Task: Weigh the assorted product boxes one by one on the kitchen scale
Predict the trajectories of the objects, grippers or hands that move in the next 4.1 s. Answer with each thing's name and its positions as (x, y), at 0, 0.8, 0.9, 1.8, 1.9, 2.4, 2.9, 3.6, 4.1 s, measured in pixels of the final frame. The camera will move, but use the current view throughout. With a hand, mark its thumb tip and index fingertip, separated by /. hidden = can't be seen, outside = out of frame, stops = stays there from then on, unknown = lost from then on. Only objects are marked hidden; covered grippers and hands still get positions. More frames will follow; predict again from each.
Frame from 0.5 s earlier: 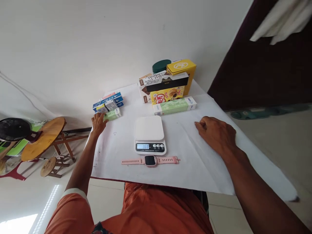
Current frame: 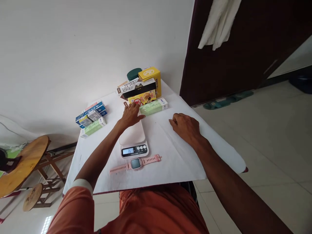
light green carton: (153, 107) (155, 102) (146, 113) (132, 133) (129, 135) (91, 124) (90, 127) stops
black and white carton: (138, 88) (138, 88) (138, 88) (138, 88) (138, 88) (138, 88) (138, 88) (140, 86) (129, 130)
left hand: (143, 116)/(141, 109) (144, 113)/(142, 102) (136, 123)/(134, 112) (127, 142)/(126, 132) (125, 142)/(123, 132) (90, 129)/(88, 122) (117, 115)/(114, 105) (132, 92)/(130, 87) (124, 134)/(122, 129)
right hand: (172, 120)/(172, 124) (173, 119)/(172, 123) (172, 119)/(172, 123) (147, 121)/(151, 125) (147, 119)/(151, 123) (149, 120)/(152, 123) (150, 118)/(151, 121) stops

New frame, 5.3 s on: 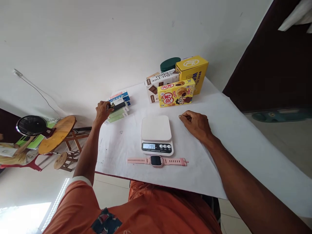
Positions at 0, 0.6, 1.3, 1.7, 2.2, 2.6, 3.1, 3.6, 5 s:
yellow snack box: (176, 94) (176, 94) (175, 85) (154, 119) (154, 120) (119, 116) (116, 115) (110, 113) (110, 113)
white Super Meal box: (157, 86) (157, 86) (157, 86) (157, 86) (157, 86) (157, 86) (157, 86) (164, 85) (152, 119)
left hand: (112, 109)/(112, 104) (144, 97)/(142, 87) (168, 90)/(163, 81) (147, 121)/(145, 111) (149, 122)/(147, 107) (113, 117)/(111, 110) (110, 118)/(107, 110) (158, 91)/(157, 75) (147, 125)/(145, 99)

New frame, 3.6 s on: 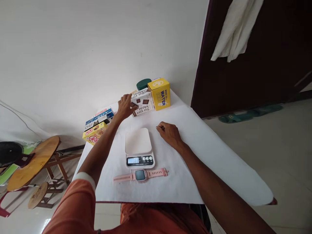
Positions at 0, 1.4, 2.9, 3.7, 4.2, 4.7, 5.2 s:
white Super Meal box: (140, 103) (129, 136) (98, 141) stops
yellow WATER box: (160, 94) (160, 94) (160, 94) (156, 98) (157, 104) (129, 135) (129, 137)
left hand: (136, 108)/(133, 95) (127, 140)/(123, 117) (96, 144)/(93, 132) (122, 147)/(124, 139) stops
right hand: (157, 127)/(158, 131) (157, 129)/(158, 132) (155, 131)/(158, 134) (148, 99)/(167, 84) (151, 103)/(165, 88) (124, 141)/(131, 118) (133, 150)/(144, 114)

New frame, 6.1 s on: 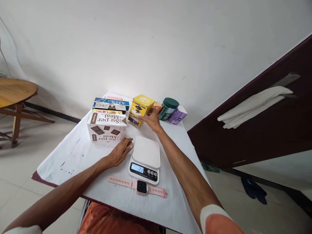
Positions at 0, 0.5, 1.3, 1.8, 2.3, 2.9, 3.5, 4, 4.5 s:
small orange pack: (156, 107) (156, 107) (150, 108) (153, 120) (150, 144) (151, 145) (142, 122) (132, 121) (131, 121)
right hand: (136, 116)/(146, 109) (135, 116)/(144, 104) (155, 113)/(151, 104) (156, 124)/(155, 115) (153, 151)/(151, 136) (153, 156)/(158, 130) (138, 126)/(149, 119) (129, 126)/(137, 116) (132, 128)/(135, 123)

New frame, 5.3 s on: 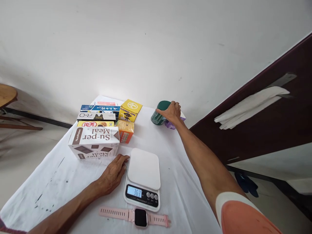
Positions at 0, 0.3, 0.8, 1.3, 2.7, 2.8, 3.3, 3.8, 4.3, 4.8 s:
green lidded jar: (160, 113) (160, 121) (151, 170) (152, 169) (80, 168) (80, 166) (80, 162) (80, 166) stops
purple tissue pack: (174, 123) (174, 123) (174, 123) (174, 123) (174, 123) (174, 123) (174, 123) (176, 117) (171, 134) (160, 172)
left hand: (125, 166)/(131, 160) (123, 167)/(130, 162) (122, 167)/(129, 162) (124, 167)/(129, 162) (92, 177)/(67, 160) (92, 174)/(69, 157) (92, 183)/(59, 159) (122, 203)/(118, 182) (120, 197)/(117, 179) (120, 197)/(118, 181)
right hand: (154, 110)/(168, 104) (156, 120)/(169, 107) (147, 181)/(150, 143) (169, 191)/(179, 144) (166, 155)/(163, 155) (165, 155)/(162, 155) (172, 133)/(181, 132) (170, 116)/(183, 115) unknown

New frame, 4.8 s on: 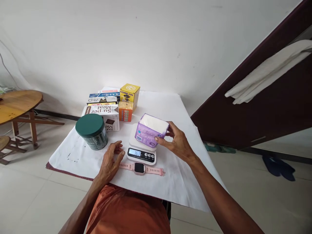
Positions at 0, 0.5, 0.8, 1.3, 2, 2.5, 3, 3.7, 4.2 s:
green lidded jar: (92, 131) (92, 131) (92, 131) (92, 131) (92, 131) (84, 131) (111, 127) (148, 123) (145, 124)
purple tissue pack: (152, 131) (150, 132) (146, 127) (118, 132) (115, 133) stops
left hand: (123, 151)/(122, 143) (121, 151)/(123, 148) (117, 149)/(120, 150) (101, 153)/(111, 155) (97, 143)/(81, 136) (96, 128)/(62, 114) unknown
right hand: (154, 138)/(159, 128) (152, 137)/(162, 117) (147, 127)/(156, 119) (113, 131)/(126, 122) (158, 127)/(162, 127) (164, 128)/(164, 131) (165, 127)/(164, 130) (165, 127)/(165, 130) (143, 139)/(159, 112)

